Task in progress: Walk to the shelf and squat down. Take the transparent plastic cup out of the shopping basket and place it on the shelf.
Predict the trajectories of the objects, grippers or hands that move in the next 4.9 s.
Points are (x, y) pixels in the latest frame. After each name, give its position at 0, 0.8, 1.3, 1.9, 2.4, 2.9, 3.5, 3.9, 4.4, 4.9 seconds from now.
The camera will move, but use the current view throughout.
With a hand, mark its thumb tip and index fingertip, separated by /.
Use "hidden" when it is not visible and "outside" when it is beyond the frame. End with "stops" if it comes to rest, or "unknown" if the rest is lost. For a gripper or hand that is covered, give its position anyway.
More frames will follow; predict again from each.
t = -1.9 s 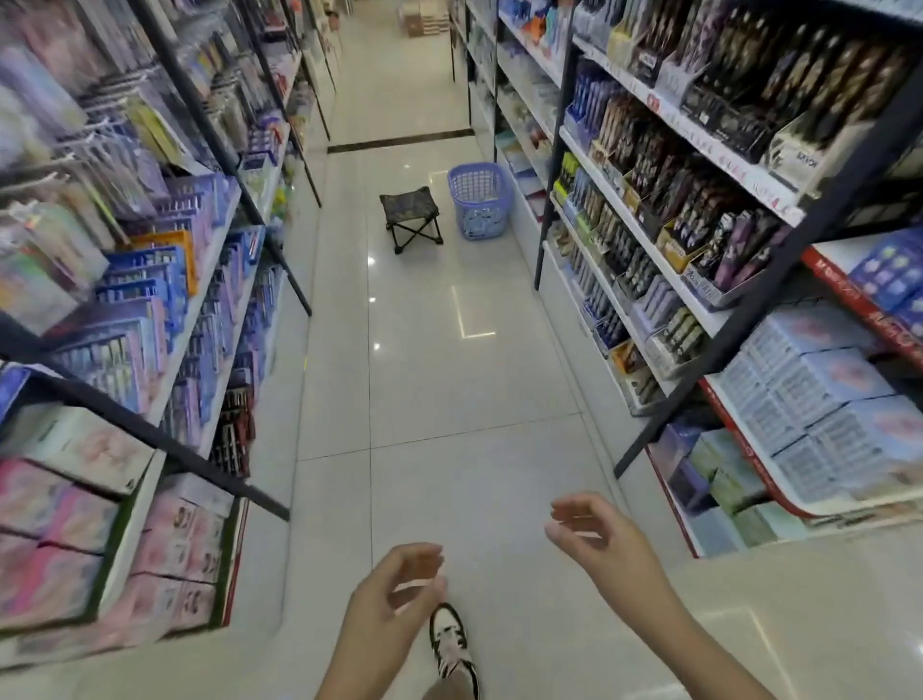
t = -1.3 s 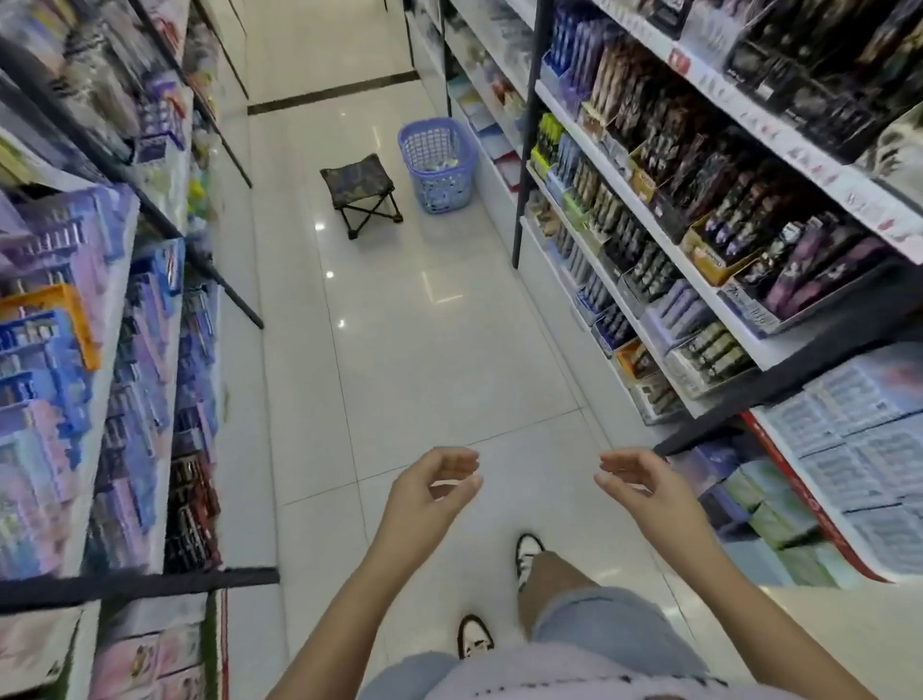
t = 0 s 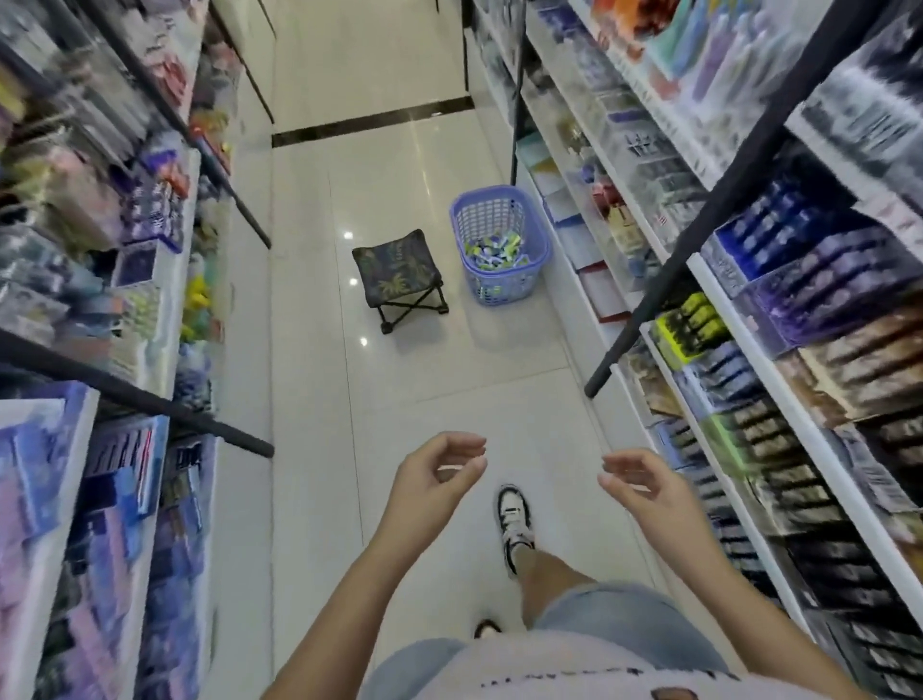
left hand: (481, 458)/(484, 445) (380, 206)/(380, 199) (396, 100)/(399, 95) (468, 29)/(472, 32) (491, 165)/(495, 166) (495, 255)/(511, 258) (498, 258)/(510, 261) (512, 256)/(528, 257) (520, 264)/(530, 262) (523, 246)/(516, 252)
right hand: (598, 477)/(602, 464) (447, 194)/(448, 184) (452, 112)/(455, 105) (503, 74)/(507, 72) (502, 201)/(506, 208) (498, 265)/(507, 273) (516, 267)/(519, 288) (519, 266)/(517, 291) (526, 259)/(520, 272) (514, 242)/(518, 250)

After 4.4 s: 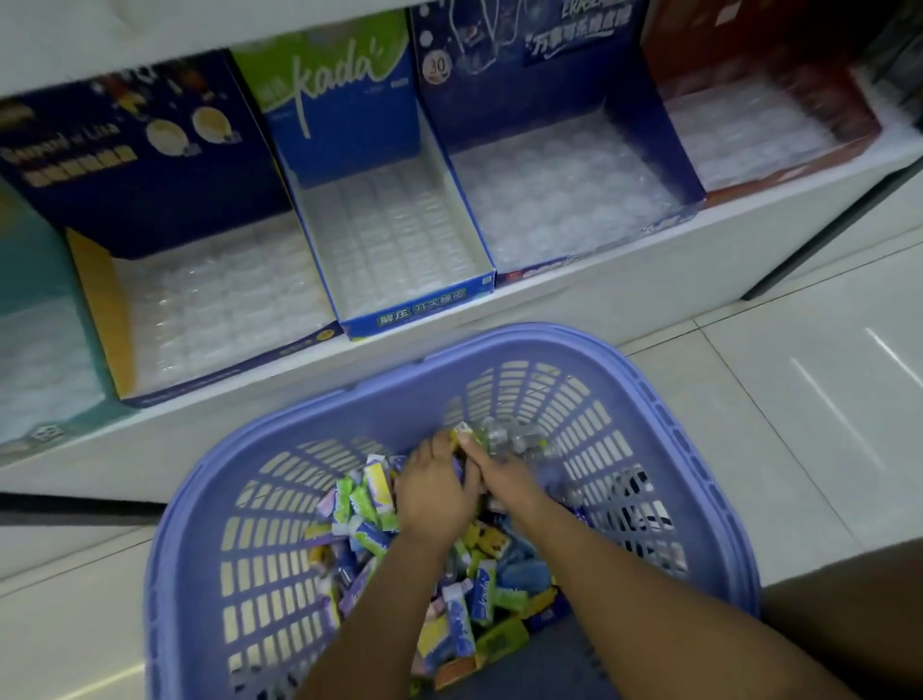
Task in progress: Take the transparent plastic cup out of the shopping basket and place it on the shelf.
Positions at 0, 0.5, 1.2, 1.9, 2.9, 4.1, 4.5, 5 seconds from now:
left hand: (469, 453)/(446, 427) (420, 445)/(420, 469) (427, 480)/(440, 461) (499, 449)/(504, 432) (486, 494)/(510, 464) (532, 536)/(530, 508) (542, 549)/(529, 533) (510, 540)/(505, 542)
right hand: (459, 434)/(465, 456) (405, 476)/(408, 464) (510, 450)/(507, 426) (486, 540)/(508, 545) (576, 530)/(576, 519) (574, 489)/(534, 444) (539, 527)/(539, 500) (541, 481)/(519, 441)

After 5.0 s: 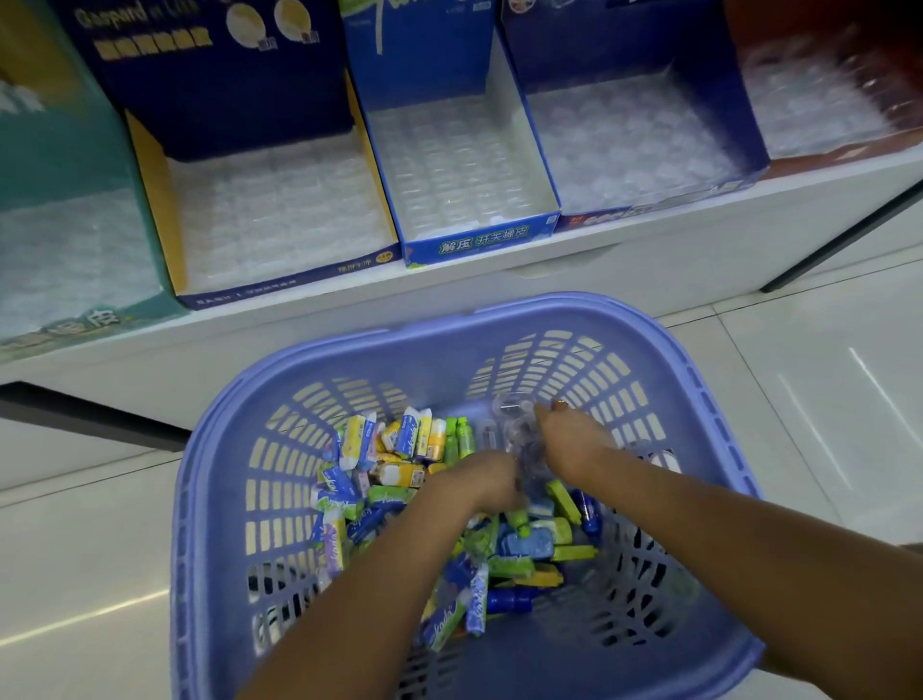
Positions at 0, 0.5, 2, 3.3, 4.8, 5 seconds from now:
clear plastic cup-like case: hidden (536, 449) (825, 9) (756, 43) stops
clear plastic cup-like case: hidden (513, 436) (792, 94) (814, 26) (789, 39) (789, 39)
clear plastic cup-like case: hidden hidden hidden hidden (522, 436) (535, 411)
left hand: (522, 495)/(515, 497) (481, 455)/(487, 409) (805, 90)/(795, 84) (807, 181)/(822, 113) (499, 440)/(498, 423) (518, 438)/(501, 426)
right hand: (556, 442)/(537, 403) (520, 422)/(536, 417) (806, 39)/(810, 13) (820, 10)/(808, 9) (542, 463)/(537, 454) (546, 422)/(527, 415)

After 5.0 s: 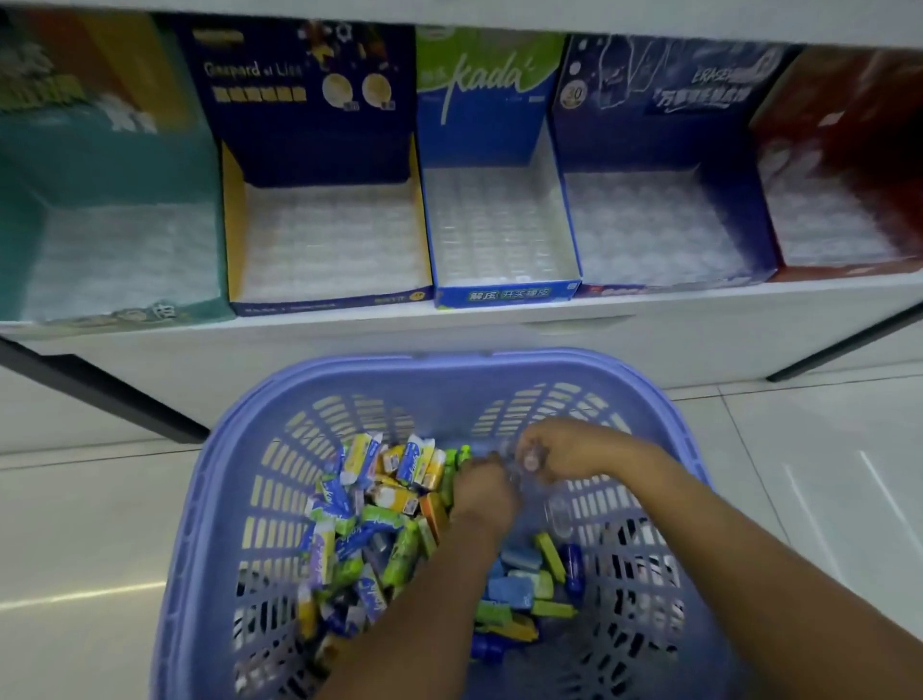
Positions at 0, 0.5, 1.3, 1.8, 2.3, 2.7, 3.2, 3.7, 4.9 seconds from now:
clear plastic cup-like case: (532, 459) (630, 378) (817, 170) (791, 182) stops
clear plastic cup-like case: (508, 469) (532, 449) (688, 322) (750, 269) (794, 207) (809, 178) (787, 205) (800, 209) (800, 209)
clear plastic cup-like case: (560, 515) (560, 515) (560, 515) (560, 515) (560, 515) (560, 515) (560, 515) (560, 515) (548, 477)
left hand: (512, 484)/(497, 469) (540, 464)/(523, 452) (708, 331)/(703, 308) (763, 282)/(763, 264) (805, 214)/(820, 165) (822, 191)/(836, 148) (783, 214)/(803, 181) (613, 407)/(602, 427) (506, 463)/(513, 441)
right hand: (541, 472)/(524, 463) (625, 384)/(591, 361) (803, 187)/(819, 151) (788, 191)/(796, 151) (782, 198)/(773, 161) (810, 230)/(807, 209) (798, 234)/(796, 238) (711, 323)/(714, 323) (557, 480)/(546, 464)

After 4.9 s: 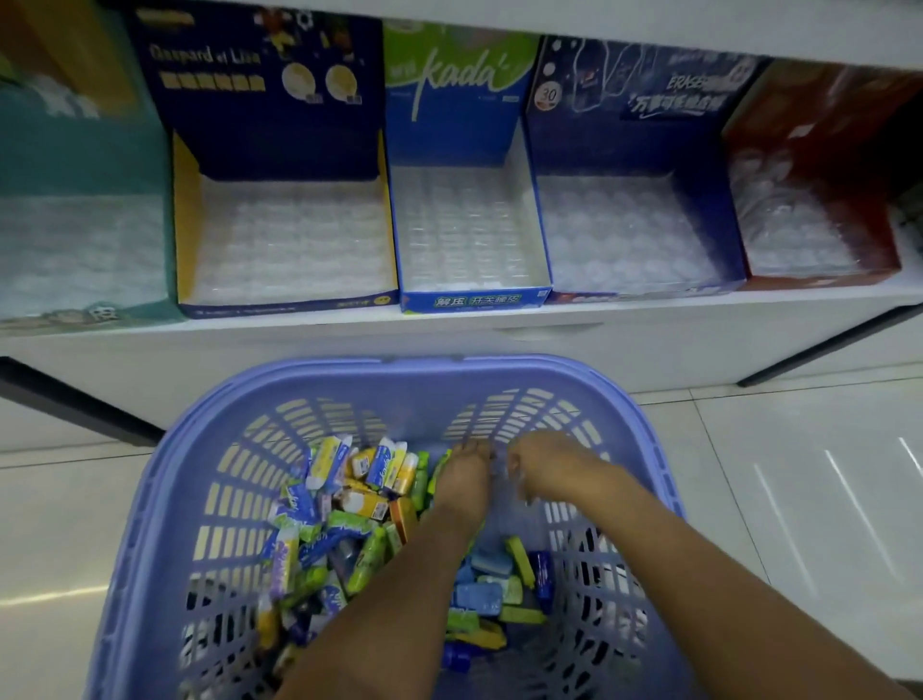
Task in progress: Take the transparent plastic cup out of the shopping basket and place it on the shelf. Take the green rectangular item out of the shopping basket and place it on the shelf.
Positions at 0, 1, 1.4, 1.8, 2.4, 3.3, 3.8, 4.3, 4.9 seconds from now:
clear plastic cup-like case: (519, 483) (857, 173) (793, 178) (806, 198) (812, 221) (795, 192) stops
clear plastic cup-like case: (493, 459) (699, 315) (760, 211) (825, 163) (797, 218) (809, 215) stops
green rectangular eraser: (521, 561) (521, 561) (521, 561) (521, 561) (521, 561) (521, 561) (525, 566) (498, 489) (592, 172)
green bottle-shaped eraser: (472, 533) (472, 533) (472, 533) (472, 533) (472, 533) (472, 533) (478, 524) (463, 453) (452, 281)
left hand: (478, 467)/(487, 445) (731, 300)/(723, 287) (779, 207)/(780, 172) (853, 161)/(838, 116) (803, 216)/(807, 191) (469, 510)/(464, 523) (471, 528)/(461, 515) (456, 452)/(448, 446) (461, 247)/(494, 269)
right hand: (528, 486)/(518, 470) (850, 178)/(852, 162) (785, 194)/(796, 160) (805, 208)/(811, 164) (807, 219)/(790, 207) (527, 464)/(541, 459) (514, 553)/(530, 538) (494, 473)/(490, 472) (608, 177)/(598, 147)

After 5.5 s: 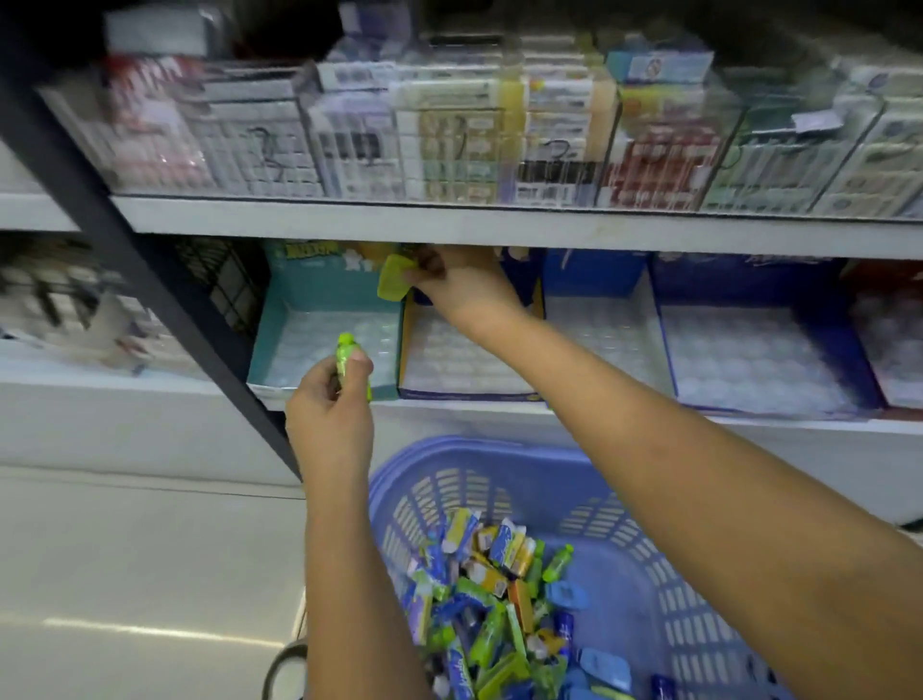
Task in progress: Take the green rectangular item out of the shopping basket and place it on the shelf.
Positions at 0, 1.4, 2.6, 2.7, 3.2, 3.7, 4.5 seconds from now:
green rectangular eraser: (395, 277) (296, 300) stops
green bottle-shaped eraser: (350, 362) (411, 350) (688, 287) (673, 291) stops
left hand: (351, 342)/(370, 364) (419, 369)/(418, 337) (723, 437)/(735, 385) (722, 440)/(733, 388) (722, 445)/(729, 411) (535, 633)/(543, 605) (558, 690)/(567, 689)
right hand: (404, 273)/(411, 255) (428, 335)/(413, 323) (693, 293)/(695, 287) (678, 295)/(675, 284) (691, 303)/(685, 281) (638, 693)/(665, 684) outside/(603, 665)

